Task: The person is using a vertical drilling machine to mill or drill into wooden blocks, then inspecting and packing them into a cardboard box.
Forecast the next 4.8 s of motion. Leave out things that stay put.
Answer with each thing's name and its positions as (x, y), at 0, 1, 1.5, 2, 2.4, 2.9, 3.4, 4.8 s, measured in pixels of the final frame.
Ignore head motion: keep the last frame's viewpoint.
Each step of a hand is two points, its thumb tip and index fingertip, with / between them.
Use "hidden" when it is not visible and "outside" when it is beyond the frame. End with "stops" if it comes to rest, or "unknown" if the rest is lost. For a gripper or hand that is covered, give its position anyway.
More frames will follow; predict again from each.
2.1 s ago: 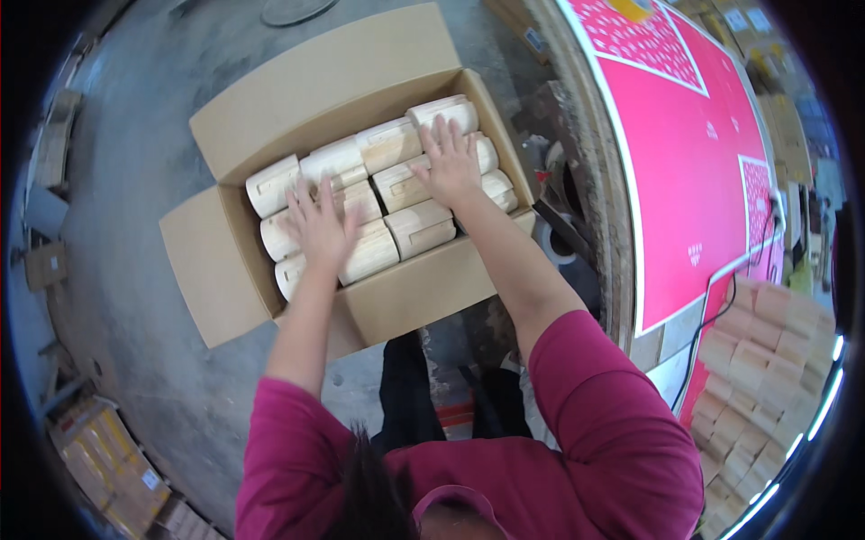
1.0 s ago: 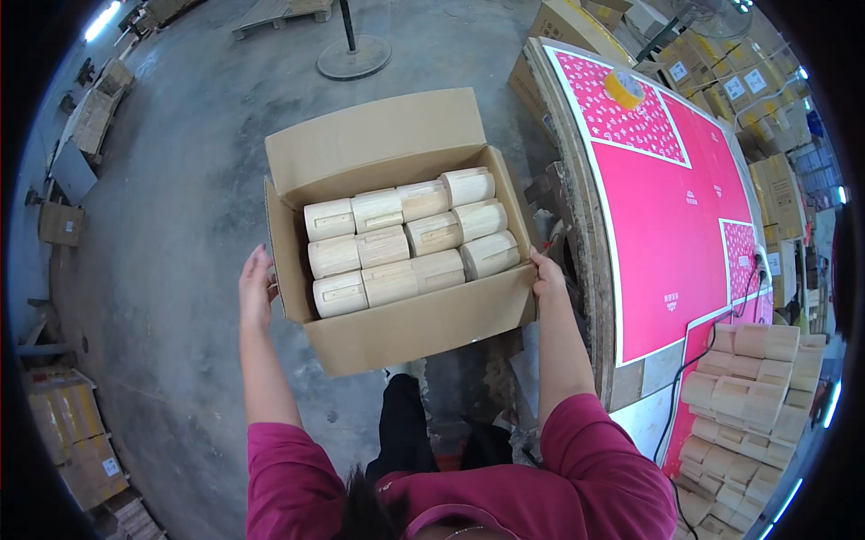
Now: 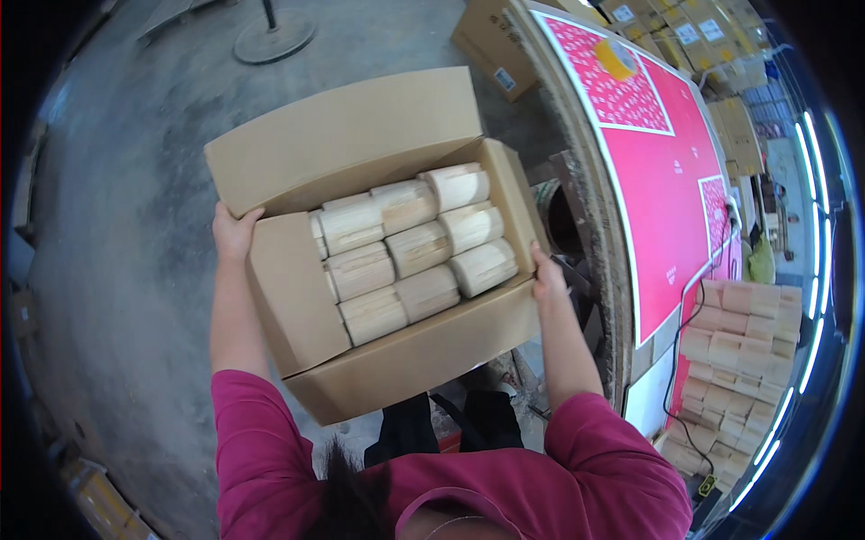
cardboard box: (389, 254) (419, 259) (388, 301) (383, 311) (389, 312) (391, 276) (412, 314) (422, 314)
left hand: (260, 209)/(239, 199) (215, 162)/(212, 189) (187, 235)/(211, 223) (330, 355)/(300, 276) (325, 332)/(297, 275) (382, 277)/(346, 229) (421, 304)/(383, 269) (624, 427)/(622, 429)
right hand: (533, 243)/(530, 243) (528, 297)/(542, 288) (471, 291)/(475, 256) (488, 381)/(480, 336) (512, 366)/(529, 342) (454, 291)/(487, 250) (523, 456)/(520, 444) (490, 527)/(491, 526)

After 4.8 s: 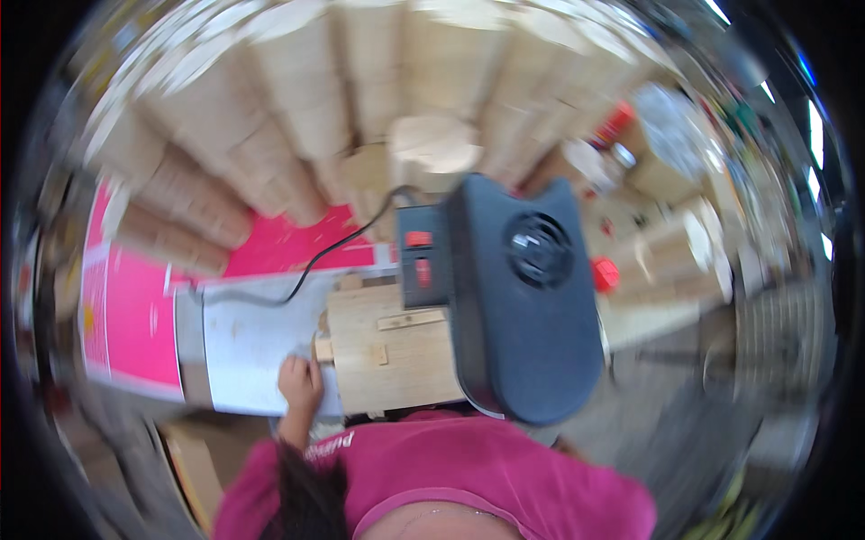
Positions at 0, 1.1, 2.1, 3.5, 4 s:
grooved wooden cylinder: (578, 165) (578, 165) (578, 165) (477, 381) (429, 416)
left hand: (313, 359)/(307, 369) (325, 366)/(318, 377) (305, 348)/(304, 358) (465, 420)/(440, 390) (406, 408)/(402, 399)
right hand: (552, 421)/(559, 413) (503, 355)/(505, 346) (605, 273)/(610, 264) (499, 404)/(513, 356) (595, 348)/(618, 333)

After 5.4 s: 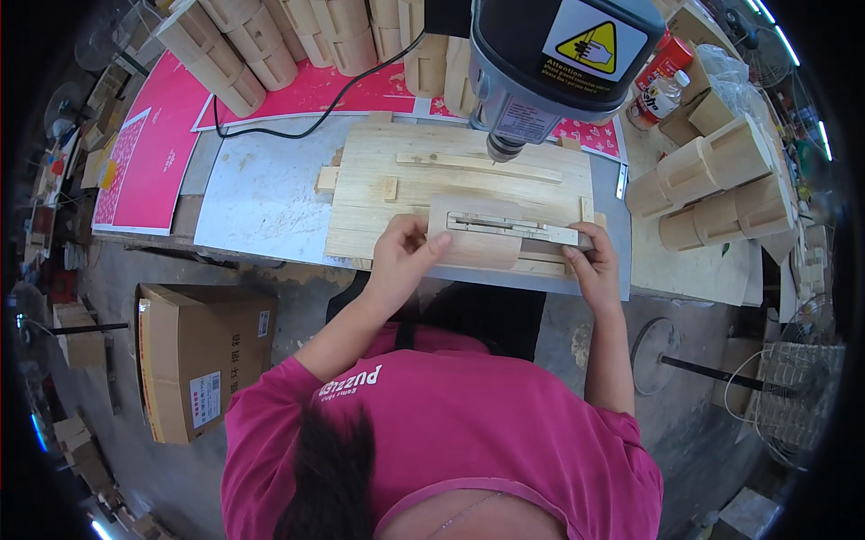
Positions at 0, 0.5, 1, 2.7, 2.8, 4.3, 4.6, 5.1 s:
grooved wooden cylinder: (474, 232) (494, 200) (468, 181) (465, 182) (464, 182) (492, 191) (501, 188) (293, 252)
wooden jig with metal guide: (541, 246) (547, 219) (528, 196) (527, 198) (525, 198) (550, 201) (558, 202) (511, 294)
drill press lever with red knob: hidden hidden hidden (621, 195) (633, 179) (652, 58) (671, 42) (671, 42)
left hand: (442, 238)/(432, 229) (459, 247)/(447, 199) (429, 222)/(425, 184) (425, 223)/(424, 187) (426, 222)/(424, 186) (452, 221)/(451, 188) (464, 218)/(457, 188) (286, 227)/(287, 222)
right hand: (561, 252)/(566, 229) (564, 229)/(585, 220) (561, 218)/(569, 205) (611, 192)/(604, 182) (631, 170)/(619, 163) (646, 35)/(639, 42) (612, 122)/(608, 104) (557, 277)/(555, 270)

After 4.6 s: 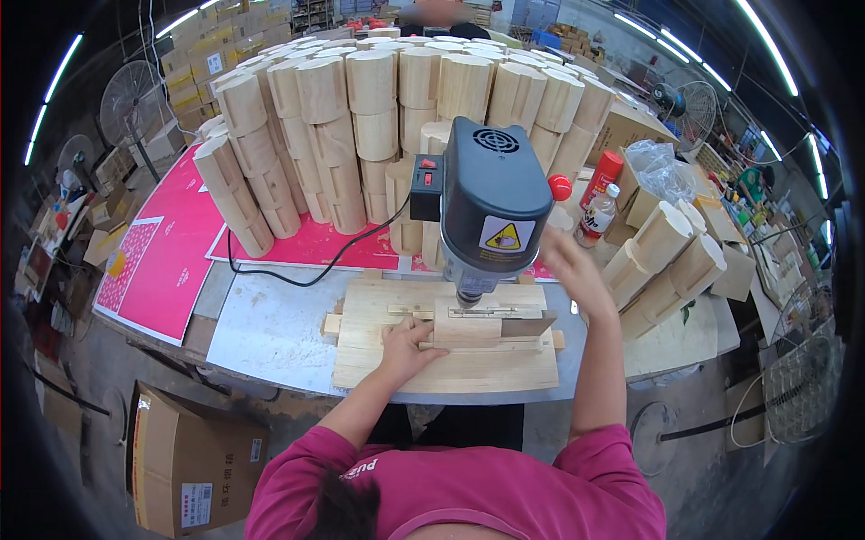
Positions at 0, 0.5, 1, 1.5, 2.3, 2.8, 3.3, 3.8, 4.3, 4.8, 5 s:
grooved wooden cylinder: (468, 325) (326, 371) (385, 381) (458, 343) (439, 323) (441, 325) (441, 325) (468, 323) stops
wooden jig with metal guide: (515, 327) (487, 407) (476, 391) (503, 351) (490, 326) (491, 328) (491, 329) (514, 327) stops
drill press lever with red knob: (558, 189) (558, 189) (558, 189) (558, 189) (564, 191) (548, 265) (528, 304) (536, 305) (543, 306) (569, 258) (575, 232)
left hand: (441, 353)/(433, 330) (309, 358)/(306, 355) (352, 356)/(353, 378) (434, 378)/(427, 337) (411, 357)/(411, 329) (412, 358)/(412, 331) (413, 358)/(412, 331) (437, 356)/(436, 327) stops
right hand: (538, 255)/(536, 241) (522, 384)/(521, 380) (529, 386)/(529, 370) (523, 349)/(526, 336) (555, 222)/(560, 198) (562, 245)/(558, 255) (526, 319)/(519, 309) (557, 164)/(551, 168) (537, 316)/(527, 314) (559, 247)/(555, 255) (549, 168)/(549, 167)

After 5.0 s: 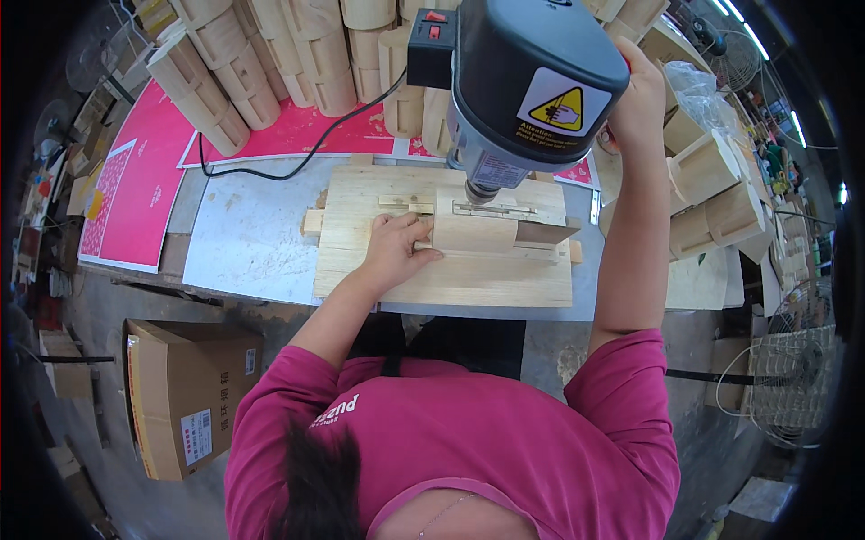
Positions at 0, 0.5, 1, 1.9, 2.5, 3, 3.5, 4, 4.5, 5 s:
grooved wooden cylinder: (474, 221) (444, 257) (330, 286) (458, 254) (440, 219) (439, 221) (439, 221) (436, 222) (436, 221) (469, 221)
wooden jig with metal guide: (532, 231) (511, 269) (465, 337) (519, 268) (500, 229) (498, 231) (500, 231) (497, 229) (494, 229) (523, 229)
drill press lever with red knob: (622, 138) (636, 73) hidden hidden hidden hidden hidden (583, 185) (558, 211) (622, 69)
left hand: (436, 257)/(435, 227) (413, 289)/(406, 260) (294, 259)/(298, 277) (431, 296)/(421, 235) (414, 259)/(396, 216) (408, 262)/(404, 229) (404, 259)/(402, 230) (402, 259)/(402, 229) (401, 257)/(401, 230) (430, 257)/(427, 231)
right hand: (604, 51)/(600, 50) (532, 268)/(532, 245) (513, 331)/(517, 313) (535, 270)/(540, 249) (511, 229)/(517, 205) (508, 232)/(518, 202) (628, 52)/(621, 41) (598, 180)/(591, 178) (547, 218)/(544, 207) (605, 44)/(593, 52)

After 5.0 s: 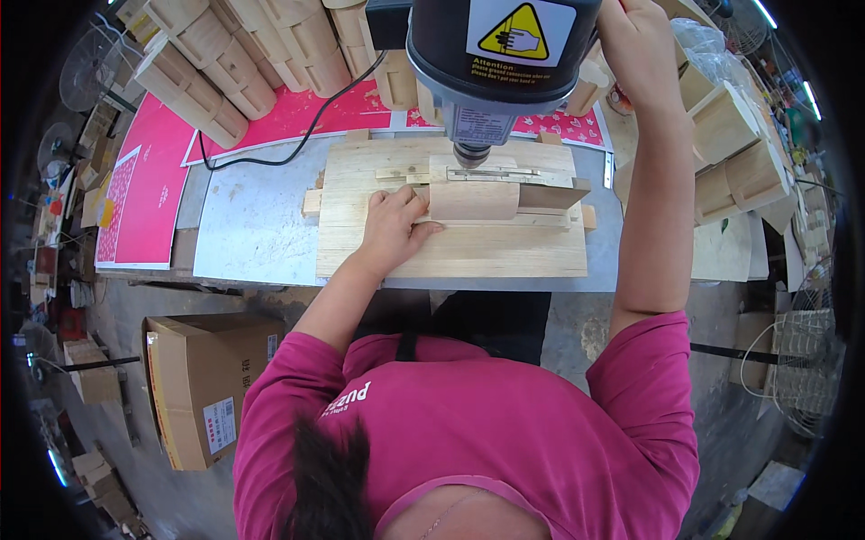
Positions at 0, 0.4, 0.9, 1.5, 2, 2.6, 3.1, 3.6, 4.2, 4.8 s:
grooved wooden cylinder: (474, 189) (474, 190) (481, 190) (477, 186) (242, 211) (212, 210) stops
grooved wooden cylinder: (585, 89) (585, 89) (585, 89) (585, 89) (585, 89) (585, 89) (583, 87) (574, 87) (652, 123) (440, 283)
wooden jig with metal guide: (535, 197) (534, 196) (523, 206) (527, 209) (477, 310) (490, 268) (559, 266) stops
drill press lever with red knob: (616, 11) (575, 152) (589, 173) (608, 10) stops
left hand: (437, 230)/(432, 202) (437, 229)/(434, 203) (439, 228)/(435, 198) (458, 225)/(444, 193) (252, 234)/(228, 211) (281, 194)/(253, 175) (435, 285)/(430, 253) (427, 285)/(423, 257) (408, 260)/(386, 206) (413, 264)/(364, 198)
right hand: outside (576, 173)/(573, 173) (588, 151)/(590, 149) (554, 164)/(553, 143) (573, 284)/(581, 266) (556, 255)/(562, 235) (584, 89)/(600, 79) (570, 101)/(601, 72) (644, 147)/(667, 134) (493, 294)/(527, 215)

